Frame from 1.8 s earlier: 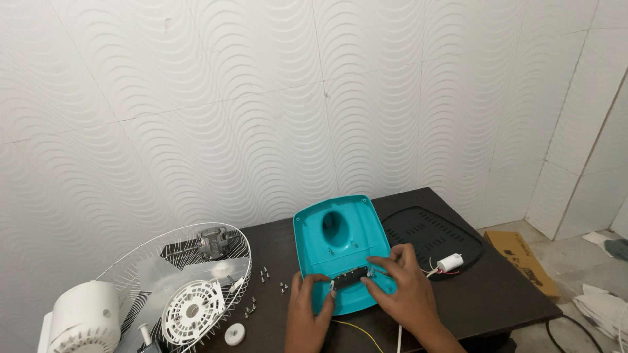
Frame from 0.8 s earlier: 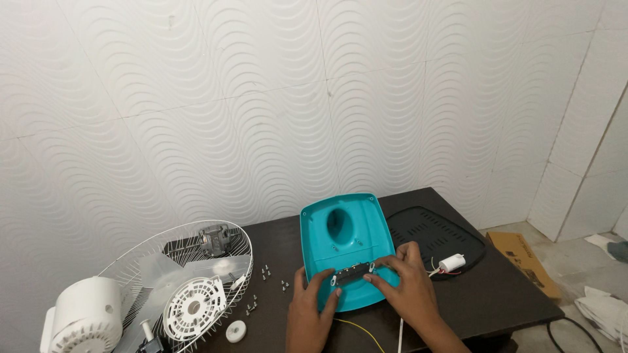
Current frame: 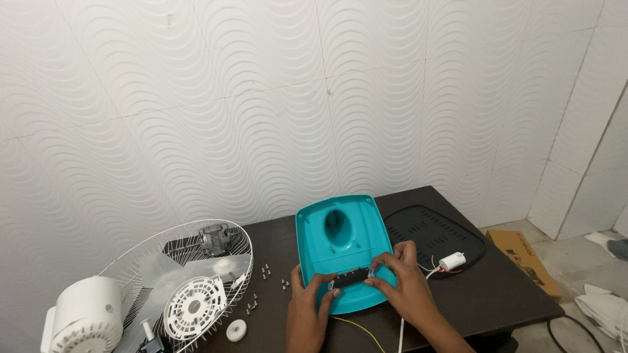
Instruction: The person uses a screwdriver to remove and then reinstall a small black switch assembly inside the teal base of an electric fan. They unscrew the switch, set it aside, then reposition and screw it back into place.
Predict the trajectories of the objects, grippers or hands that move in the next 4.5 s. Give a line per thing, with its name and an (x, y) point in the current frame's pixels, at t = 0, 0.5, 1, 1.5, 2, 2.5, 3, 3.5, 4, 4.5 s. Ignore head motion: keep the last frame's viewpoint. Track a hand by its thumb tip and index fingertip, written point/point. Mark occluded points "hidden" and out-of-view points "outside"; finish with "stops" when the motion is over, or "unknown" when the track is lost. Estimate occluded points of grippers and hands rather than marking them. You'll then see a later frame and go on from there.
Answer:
left hand: (337, 289)/(332, 273) (340, 290)/(330, 274) (338, 289)/(329, 274) (353, 296)/(344, 270) (355, 283)/(356, 265) (354, 285)/(360, 267) (353, 283)/(358, 267) (357, 282)/(359, 266) (358, 281)/(357, 262) (297, 275)/(303, 262)
right hand: (365, 282)/(375, 269) (373, 281)/(371, 272) (371, 279)/(370, 273) (370, 282)/(371, 271) (370, 280)/(366, 260) (376, 280)/(366, 260) (368, 282)/(369, 266) (366, 279)/(369, 268) (363, 280)/(363, 259) (363, 279)/(368, 256)

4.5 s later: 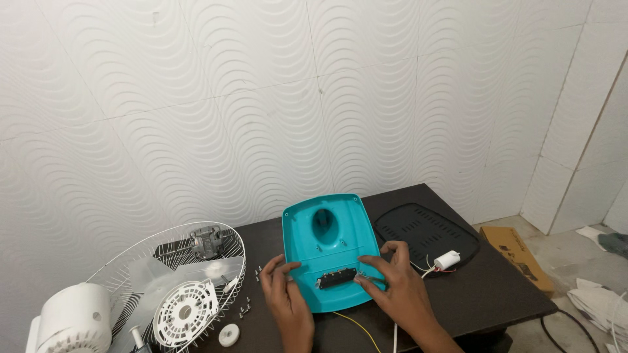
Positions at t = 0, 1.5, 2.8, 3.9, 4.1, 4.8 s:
teal plastic fan base: (332, 252) (343, 246) (341, 246) (340, 239) stops
black switch assembly: (337, 278) (349, 270) (346, 270) (346, 265) stops
small green-handled screwdriver: hidden hidden (379, 275) (365, 300) (364, 297) (369, 291)
small silver screw: (277, 290) (277, 290) hidden hidden (336, 290) (342, 285)
left hand: (289, 278)/(296, 264) (335, 285)/(332, 267) (282, 278)/(276, 264) (327, 289)/(313, 273) (336, 289)/(321, 275) (313, 273)/(298, 265)
right hand: (357, 281)/(361, 257) (359, 277)/(365, 259) (359, 274)/(363, 252) (343, 302)/(339, 279) (341, 298)/(336, 279) (346, 292)/(345, 285)

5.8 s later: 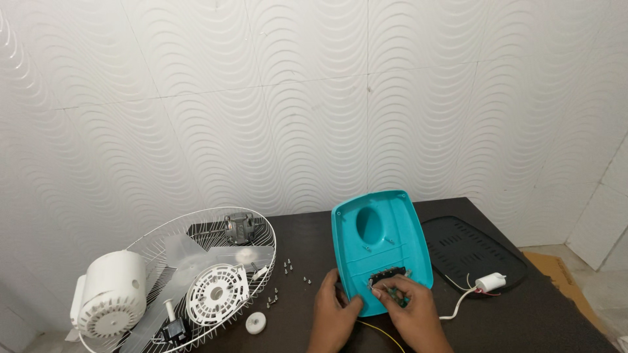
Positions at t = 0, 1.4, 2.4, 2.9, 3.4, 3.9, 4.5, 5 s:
black switch assembly: (389, 276) (390, 278) (393, 284) (389, 289) (388, 282) stops
small green-handled screwdriver: (396, 296) (394, 304) (389, 308) (401, 298) (384, 302) (381, 299) (377, 298) (377, 296)
left hand: (360, 295)/(351, 273) (362, 301)/(348, 272) (362, 295)/(347, 272) (363, 291)/(342, 262) stops
right hand: (374, 293)/(373, 288) (375, 302)/(373, 288) (373, 301)/(376, 292) (389, 289)/(394, 282) (390, 304)/(390, 299) (389, 301)/(387, 294) (383, 304)/(384, 296) (382, 302)/(384, 303)

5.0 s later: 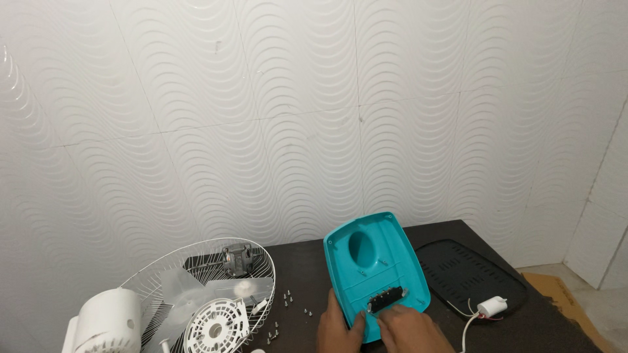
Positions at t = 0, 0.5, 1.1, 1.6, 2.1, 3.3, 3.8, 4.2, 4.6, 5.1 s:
right hand: (381, 322)/(384, 324) (388, 321)/(384, 317) (380, 321)/(388, 324) (384, 325)/(386, 325) (383, 317)/(388, 304) (375, 321)/(390, 327) (373, 324)/(383, 320) (374, 325)/(382, 314) (375, 323)/(383, 317) (378, 327)/(376, 312)

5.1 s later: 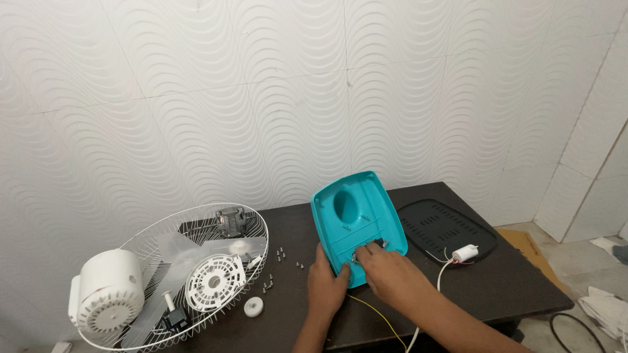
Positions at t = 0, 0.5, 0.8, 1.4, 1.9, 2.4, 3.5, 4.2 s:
black switch assembly: (370, 246) (369, 247) (371, 246) (369, 247) (367, 249) (367, 248) (365, 256) (370, 259)
small green-handled screwdriver: hidden hidden hidden hidden (358, 263) hidden (392, 260) (411, 253)
left hand: (346, 264)/(332, 241) (346, 265)/(331, 242) (346, 264)/(333, 240) (345, 265)/(329, 237) (346, 263)/(330, 240) (346, 265)/(341, 258) (342, 262)/(340, 251) (341, 247)/(332, 234)
right hand: (366, 273)/(364, 260) (367, 268)/(368, 267) (371, 269)/(365, 258) (373, 272)/(367, 267) (362, 264)/(373, 270) (369, 271)/(372, 270) (391, 261)/(394, 257) (399, 252)/(397, 243)

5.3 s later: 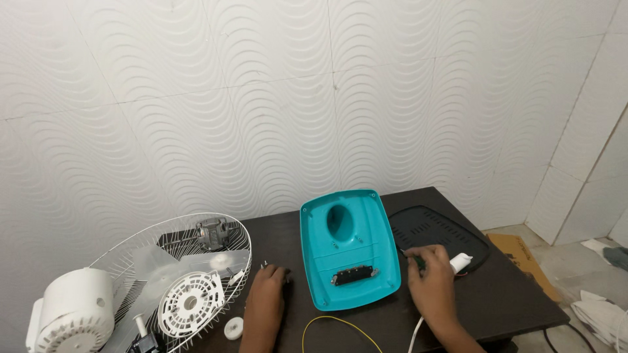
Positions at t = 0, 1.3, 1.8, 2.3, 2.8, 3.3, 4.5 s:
small green-handled screwdriver: (414, 260) (400, 279) (396, 283) (389, 272) (386, 276) (383, 273) (386, 277)
left hand: (274, 285)/(283, 271) (373, 276)/(364, 253) (368, 277)/(366, 263) stops
right hand: (411, 261)/(408, 253) (385, 273)/(384, 262) (380, 279)/(380, 274) (380, 280)/(376, 267) (379, 277)/(381, 268) (378, 279)/(380, 273) (377, 279)/(381, 265)

